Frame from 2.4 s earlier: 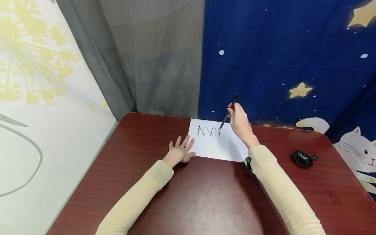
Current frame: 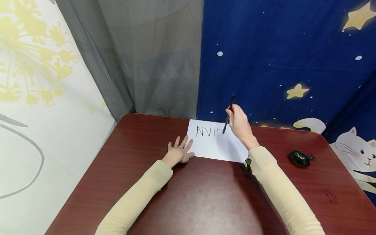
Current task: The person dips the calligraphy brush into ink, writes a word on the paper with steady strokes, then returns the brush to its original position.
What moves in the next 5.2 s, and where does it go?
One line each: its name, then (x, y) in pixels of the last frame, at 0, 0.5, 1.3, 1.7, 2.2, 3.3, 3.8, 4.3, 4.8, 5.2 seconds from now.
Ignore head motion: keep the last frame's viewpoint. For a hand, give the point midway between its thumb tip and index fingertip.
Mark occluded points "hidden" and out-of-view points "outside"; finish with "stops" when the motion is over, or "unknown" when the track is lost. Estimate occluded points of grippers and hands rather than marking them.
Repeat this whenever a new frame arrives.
dark calligraphy brush: (229, 114) (228, 114) (225, 115) (224, 115) (230, 111) (237, 111) (234, 113) stops
right hand: (225, 109) (222, 110) (220, 110) (220, 110) (226, 106) (234, 107) (231, 109) stops

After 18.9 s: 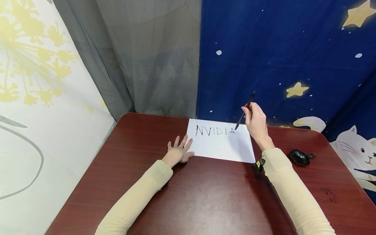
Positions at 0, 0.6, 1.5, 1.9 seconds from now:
dark calligraphy brush: (244, 111) (244, 106) (255, 100) (265, 98)
right hand: (242, 107) (240, 103) (251, 95) (261, 92)

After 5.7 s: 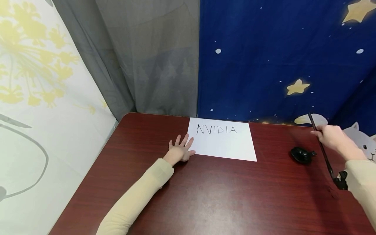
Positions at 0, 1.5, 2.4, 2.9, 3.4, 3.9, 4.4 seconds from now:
dark calligraphy brush: (321, 145) (312, 148) (309, 150) (310, 151) stops
right hand: (311, 134) (303, 143) (302, 147) (303, 148) (304, 147) (302, 137) (296, 131)

